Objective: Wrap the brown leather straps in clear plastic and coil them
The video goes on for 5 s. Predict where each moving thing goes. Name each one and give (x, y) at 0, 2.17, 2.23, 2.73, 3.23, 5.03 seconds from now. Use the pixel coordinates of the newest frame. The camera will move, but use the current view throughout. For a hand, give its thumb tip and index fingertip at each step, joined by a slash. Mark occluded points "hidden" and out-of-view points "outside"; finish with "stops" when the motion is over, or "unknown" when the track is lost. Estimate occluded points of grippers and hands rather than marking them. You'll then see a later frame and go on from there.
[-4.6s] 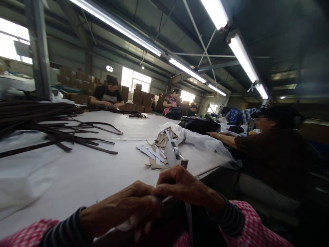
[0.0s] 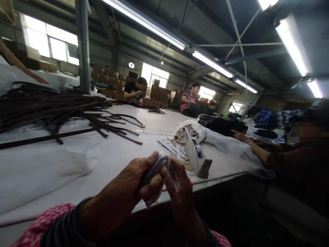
brown belt in clear plastic sleeve: (156, 174) (154, 174) (151, 172) (151, 172) (150, 173) (144, 162)
left hand: (161, 155)/(166, 180) (149, 163)/(153, 190) (146, 161)/(148, 188) (142, 155)/(148, 187) (140, 155)/(148, 171) (145, 170)/(141, 172)
right hand: (168, 173)/(168, 160) (163, 179)/(160, 170) (157, 180)/(159, 166) (154, 174)/(147, 176) (154, 171)/(154, 176) (159, 168)/(158, 164)

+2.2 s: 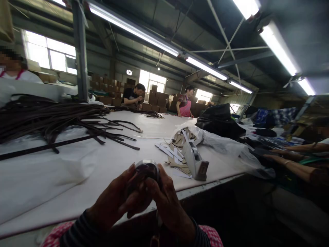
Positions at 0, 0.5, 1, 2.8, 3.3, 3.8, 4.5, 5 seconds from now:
brown belt in clear plastic sleeve: (145, 176) (145, 176) (145, 177) (141, 166) (134, 167) (137, 164) (132, 160) (140, 163)
small cardboard strip: hidden hidden hidden hidden (177, 171) (158, 165) (143, 164) (140, 169)
left hand: (139, 165)/(142, 192) (136, 159)/(143, 191) (133, 159)/(143, 175) (142, 175)/(138, 177) (140, 160)/(136, 167) (136, 157)/(140, 161) (134, 155)/(135, 160) (141, 169)/(140, 173)
right hand: (151, 184)/(154, 170) (148, 177)/(142, 180) (149, 175)/(150, 180) (156, 172)/(155, 168) (182, 174)/(180, 176) (161, 166)/(161, 171) (151, 164)/(147, 159) (145, 172)/(139, 175)

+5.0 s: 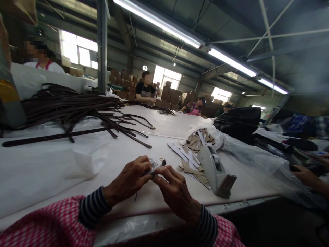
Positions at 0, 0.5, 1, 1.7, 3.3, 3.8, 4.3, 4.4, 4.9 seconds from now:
brown belt in clear plastic sleeve: (153, 166) (145, 171) (148, 172) (149, 167) hidden (147, 162) (148, 162) (149, 159) (144, 157)
small cardboard strip: (153, 174) (152, 179) (149, 177) hidden hidden (148, 167) (150, 165) (151, 162) (148, 162)
piece of clear tape: hidden hidden hidden hidden hidden (233, 172) (229, 186) (229, 190) (149, 162)
left hand: (154, 174)/(152, 178) (149, 181)/(153, 176) (155, 181)/(151, 176) (154, 182)/(153, 180) unknown
right hand: (159, 179)/(151, 182) (156, 180)/(155, 179) (153, 178)/(152, 179) (154, 176)/(151, 177) (234, 173)/(234, 177) (238, 176)/(239, 181) (234, 191)/(240, 201) (225, 188)/(230, 197) (149, 160)/(153, 168)

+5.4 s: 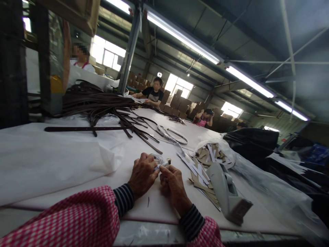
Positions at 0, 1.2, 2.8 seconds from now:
left hand: (159, 168)/(159, 170) (159, 164)/(155, 170) (157, 161)/(151, 170)
right hand: (160, 165)/(164, 174) (162, 169)/(158, 169) (179, 140)/(181, 141)

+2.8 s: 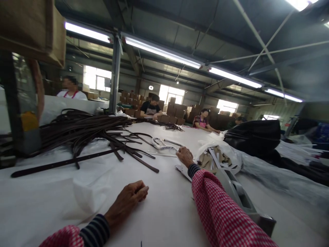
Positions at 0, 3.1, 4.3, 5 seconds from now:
brown belt in clear plastic sleeve: (167, 145) hidden outside outside
left hand: (149, 185)/(144, 198) outside outside outside

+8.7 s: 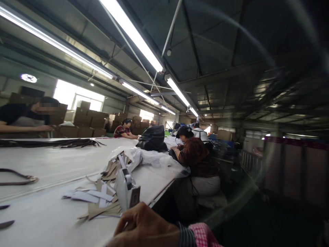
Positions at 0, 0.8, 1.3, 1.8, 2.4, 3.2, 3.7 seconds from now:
brown belt in clear plastic sleeve: hidden hidden outside (9, 195) outside outside outside

